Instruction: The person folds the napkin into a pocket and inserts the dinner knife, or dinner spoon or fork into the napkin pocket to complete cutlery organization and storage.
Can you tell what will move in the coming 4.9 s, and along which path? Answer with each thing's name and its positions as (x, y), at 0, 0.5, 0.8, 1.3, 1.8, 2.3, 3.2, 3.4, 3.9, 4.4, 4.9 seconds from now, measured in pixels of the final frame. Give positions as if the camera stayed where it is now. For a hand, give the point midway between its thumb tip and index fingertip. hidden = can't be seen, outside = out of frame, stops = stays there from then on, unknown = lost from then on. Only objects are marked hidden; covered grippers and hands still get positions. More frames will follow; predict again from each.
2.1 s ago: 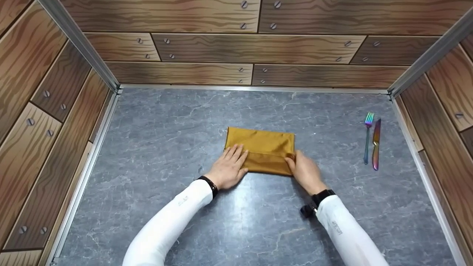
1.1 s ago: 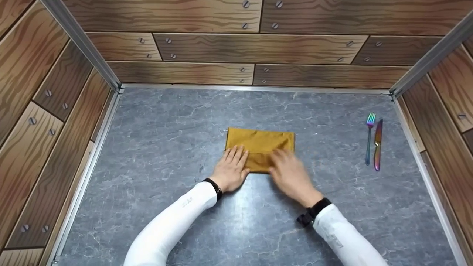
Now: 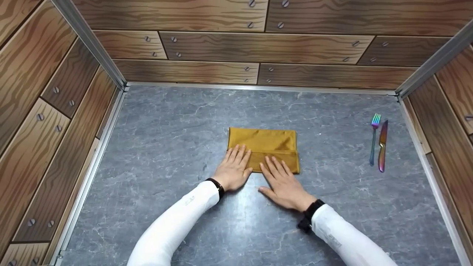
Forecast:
left hand: (258, 161) (258, 161) (258, 161) (258, 161) (258, 161) (245, 148) (240, 146) (239, 144) (241, 142) (242, 145) (239, 155)
right hand: (267, 178) (275, 175) (277, 175) unknown

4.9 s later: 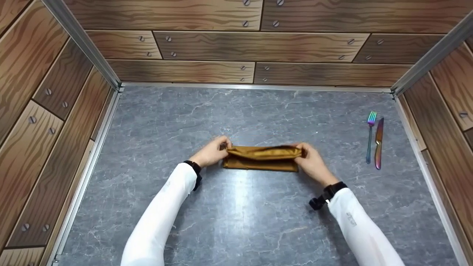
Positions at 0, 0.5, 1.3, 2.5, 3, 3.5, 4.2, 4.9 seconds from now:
left hand: (236, 155) (239, 161) (240, 165) (241, 165) (264, 170) (265, 170) (259, 158) (259, 159)
right hand: (300, 159) (296, 161) (298, 169) (296, 171) (296, 171) (278, 162) (273, 163) unknown

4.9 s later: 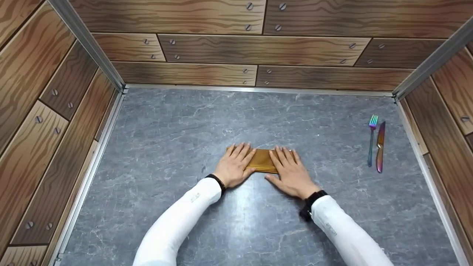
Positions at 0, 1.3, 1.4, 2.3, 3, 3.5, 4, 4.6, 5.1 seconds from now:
left hand: (261, 161) (255, 162) (255, 161) (255, 163) (241, 164) (244, 157) (237, 156) stops

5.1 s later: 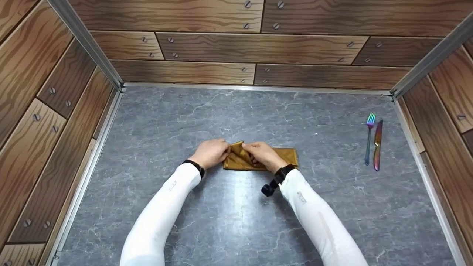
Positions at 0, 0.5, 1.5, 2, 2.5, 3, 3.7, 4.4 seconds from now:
right hand: (250, 153) (247, 157) (246, 159) (245, 158) (244, 163) (244, 167) stops

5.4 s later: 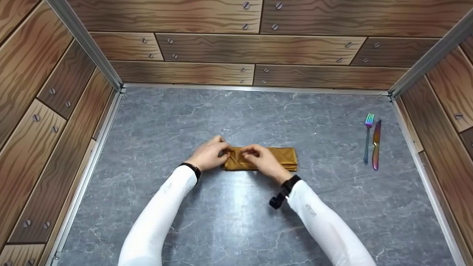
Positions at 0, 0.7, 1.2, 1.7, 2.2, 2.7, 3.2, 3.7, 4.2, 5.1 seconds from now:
mustard-gold cloth napkin: (260, 158) (259, 159) (260, 159) (260, 159) (260, 159) (259, 159) (259, 159) (260, 160) (259, 146) (258, 150)
left hand: (238, 157) (237, 157) (255, 155) (253, 154) (254, 155) (241, 151) (236, 153) (234, 157) (235, 145) (235, 159)
right hand: (251, 157) (287, 156) (279, 158) (277, 161) (277, 162) (289, 152) (294, 152) (296, 156) (297, 144) (293, 162)

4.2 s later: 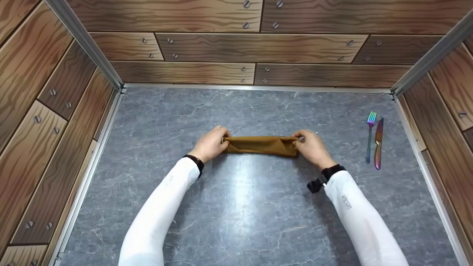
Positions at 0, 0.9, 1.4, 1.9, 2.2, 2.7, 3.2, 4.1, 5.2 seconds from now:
mustard-gold cloth napkin: (260, 146) (259, 150) (260, 151) (260, 151) (260, 150) (259, 151) (261, 156) stops
left hand: (236, 145) (237, 159) (245, 150) (246, 151) (243, 154) (243, 161) (253, 181) (268, 194) (268, 192)
right hand: (299, 144) (294, 161) (286, 153) (286, 155) (288, 164) (289, 162) (288, 150) (274, 144) (273, 142)

